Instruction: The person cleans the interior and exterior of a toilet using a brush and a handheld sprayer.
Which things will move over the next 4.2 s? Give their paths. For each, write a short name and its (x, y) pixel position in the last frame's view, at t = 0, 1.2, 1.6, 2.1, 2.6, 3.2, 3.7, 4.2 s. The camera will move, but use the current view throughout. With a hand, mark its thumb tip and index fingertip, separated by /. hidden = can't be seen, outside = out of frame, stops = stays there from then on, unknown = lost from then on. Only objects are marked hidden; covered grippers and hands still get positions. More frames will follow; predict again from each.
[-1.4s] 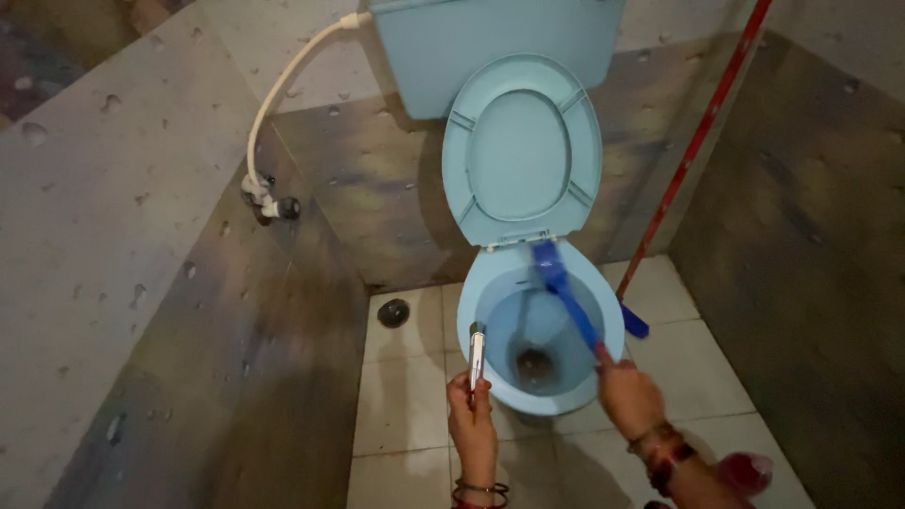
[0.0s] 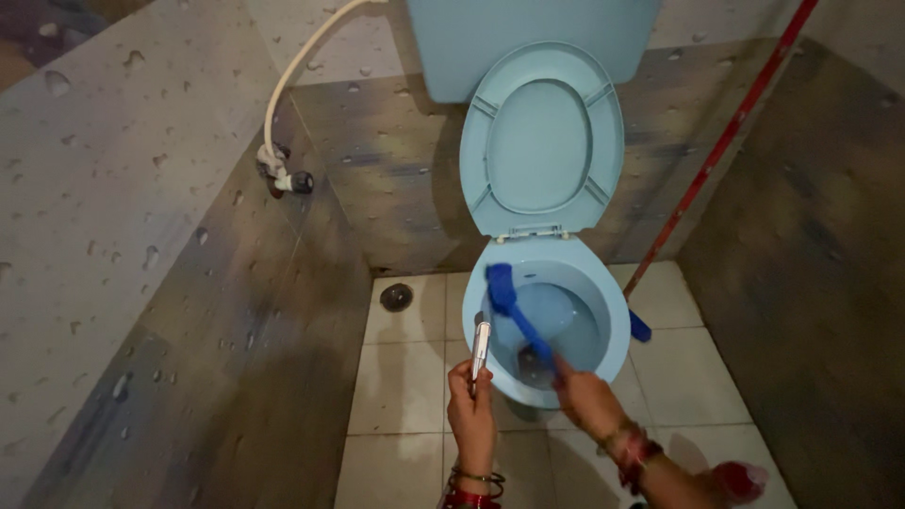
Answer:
blue toilet brush: (525, 325) (540, 360) (507, 322) (585, 292) (541, 301) (561, 317) (523, 337) (518, 325)
chrome handheld sprayer: (481, 346) (457, 343) (474, 344) (485, 352) (507, 353) (500, 358) (506, 356) (497, 356)
left hand: (482, 371)/(476, 365) (467, 367)/(460, 362) (477, 367)/(469, 363) (492, 373)/(473, 365) (504, 376)/(493, 365) (509, 378)/(500, 382) (510, 379)/(502, 383) (501, 373)/(498, 381)
right hand: (562, 382)/(556, 349) (600, 406)/(585, 375) (557, 384)/(541, 349) (608, 353)/(610, 324) (584, 362)/(576, 331) (588, 375)/(586, 346) (566, 397)/(557, 351) (546, 396)/(550, 357)

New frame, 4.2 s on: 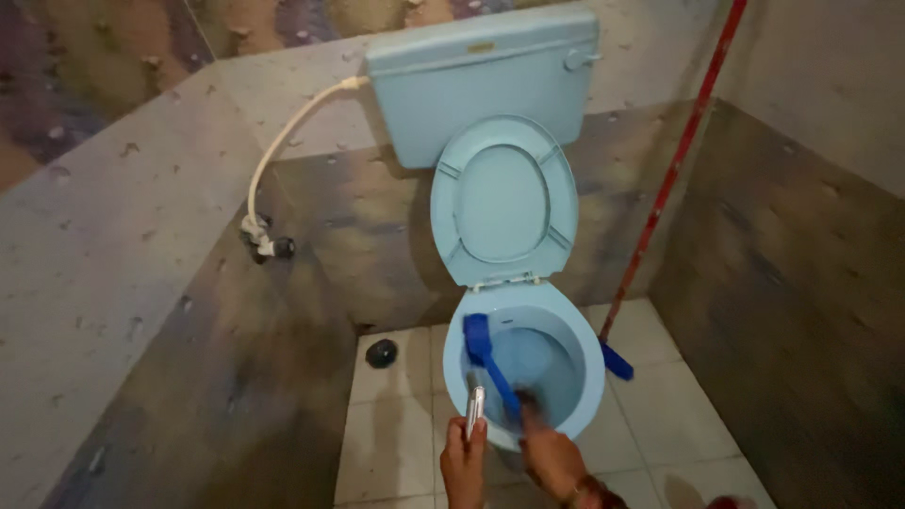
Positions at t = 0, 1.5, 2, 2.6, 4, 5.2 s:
blue toilet brush: (496, 375) (527, 363) (538, 357) (552, 352) (558, 349) (516, 409)
right hand: (526, 444)/(528, 405) (563, 411)/(565, 394) (559, 411)/(563, 386) (561, 406)/(572, 381) (571, 403)/(581, 383) (574, 462)/(572, 437)

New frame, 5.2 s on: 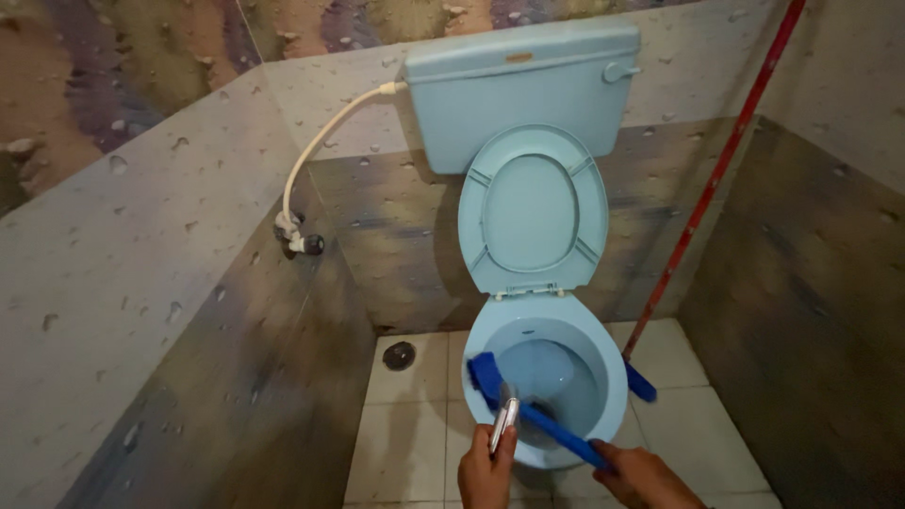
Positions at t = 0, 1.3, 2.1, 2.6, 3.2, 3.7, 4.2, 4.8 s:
blue toilet brush: (536, 416) (519, 397) (522, 372) (525, 365) (538, 368) (473, 417) (562, 365) (521, 375)
chrome handheld sprayer: (505, 417) (498, 413) (524, 422) (494, 409) (486, 407) (497, 412) (501, 411) (520, 422)
left hand: (511, 430)/(501, 439) (505, 424)/(497, 436) (534, 437)/(516, 428) (502, 423)/(489, 420) (494, 419)/(488, 419) (506, 423)/(494, 420) (508, 422)/(500, 420) (529, 436)/(516, 434)
right hand: (595, 473)/(593, 447) (565, 464)/(563, 426) (550, 436)/(554, 411) (564, 419)/(562, 392) (573, 417)/(574, 396) (550, 454)/(534, 426) (591, 417)/(594, 394) (566, 421)/(562, 395)

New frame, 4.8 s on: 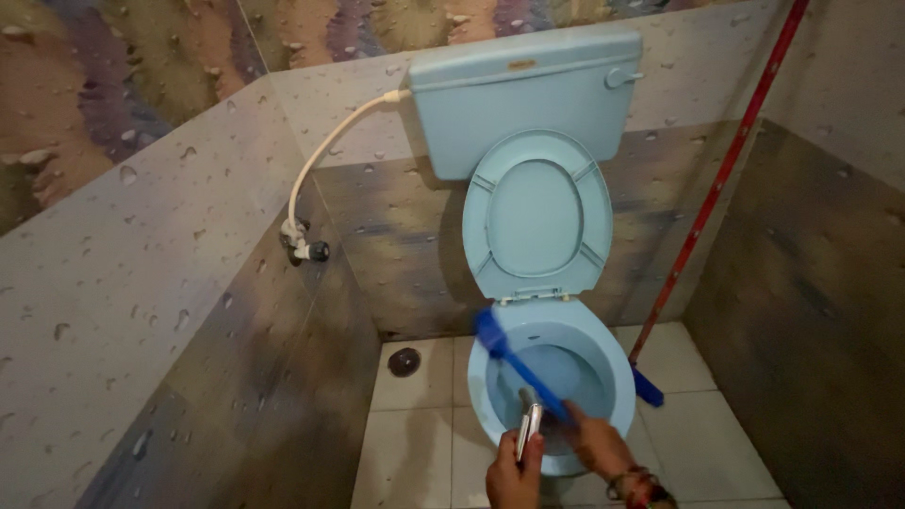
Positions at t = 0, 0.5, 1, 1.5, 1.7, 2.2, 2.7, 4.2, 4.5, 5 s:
blue toilet brush: (529, 376) (538, 379) (540, 378) (575, 369) (544, 375) (561, 367) (546, 379) (559, 375) (566, 370) (567, 376)
right hand: (574, 422)/(570, 396) (583, 427)/(582, 409) (584, 431)/(584, 406) (606, 422)/(604, 400) (587, 430)/(584, 406) (590, 421)/(590, 398) (590, 428)/(586, 404) (596, 427)/(594, 401) stops

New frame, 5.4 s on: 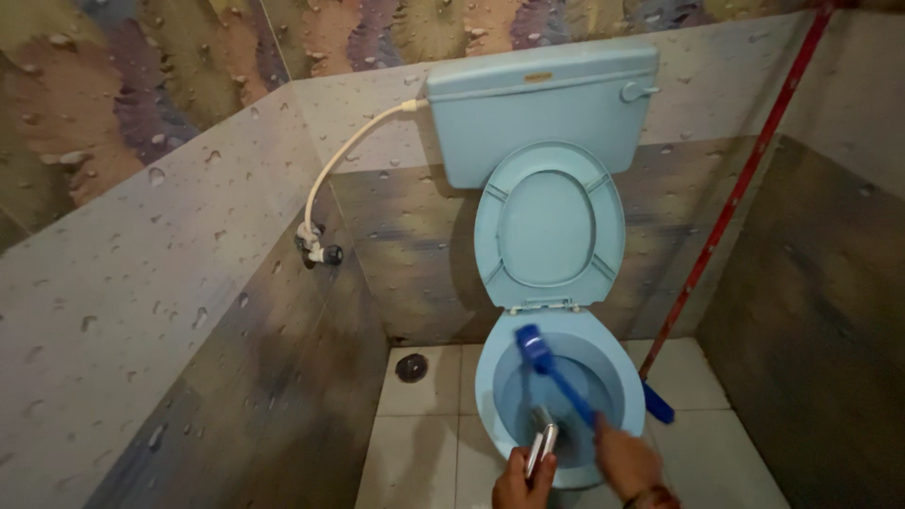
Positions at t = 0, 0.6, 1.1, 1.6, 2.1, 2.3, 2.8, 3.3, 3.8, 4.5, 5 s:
blue toilet brush: (563, 385) (571, 398) (569, 385) (586, 378) (554, 391) (594, 382) (593, 384) (591, 389) (581, 386) (581, 381) (576, 375)
chrome handheld sprayer: (543, 441) (545, 446) (543, 444) (543, 444) (544, 445) (541, 443) (562, 451) (546, 438) (529, 438) (532, 439) (547, 445)
left hand: (550, 458)/(534, 458) (556, 462)/(538, 457) (551, 460)/(533, 458) (552, 459)/(534, 458) (553, 458)/(533, 450) (551, 458)/(533, 459) (576, 475)/(557, 466) (552, 456)/(548, 464) (540, 450)/(537, 457) (547, 455)/(534, 457) (563, 460)/(541, 455)
right hand: (601, 442)/(602, 418) (611, 453)/(608, 425) (607, 442)/(605, 415) (611, 439)/(613, 410) (594, 446)/(594, 418) (621, 436)/(622, 410) (630, 441)/(628, 413) (625, 446)/(625, 422) (616, 446)/(611, 413) (622, 435)/(616, 409) (611, 434)/(609, 406)

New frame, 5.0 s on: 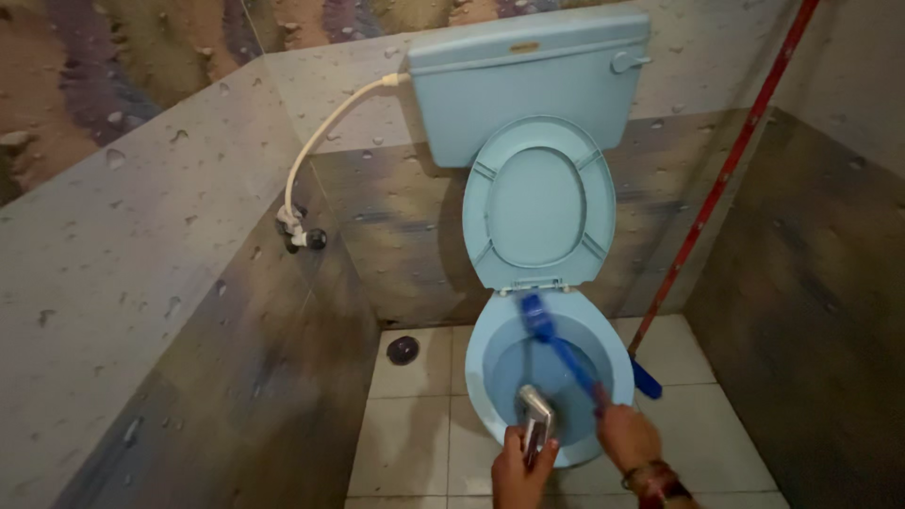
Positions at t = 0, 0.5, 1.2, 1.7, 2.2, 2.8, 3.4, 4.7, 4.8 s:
blue toilet brush: (566, 355) (554, 357) (570, 362) (570, 363) (547, 413) (550, 407) (523, 375) (516, 395) (520, 407)
left hand: (553, 440)/(531, 435) (556, 441)/(531, 433) (553, 440)/(525, 420) stops
right hand: (600, 411)/(598, 384) (595, 415)/(591, 387) (600, 420)/(600, 392) (600, 421)/(600, 391) (588, 466)/(583, 431) (583, 450)/(579, 416) (567, 443)/(565, 409) (574, 461)/(569, 426) (581, 474)/(572, 438)

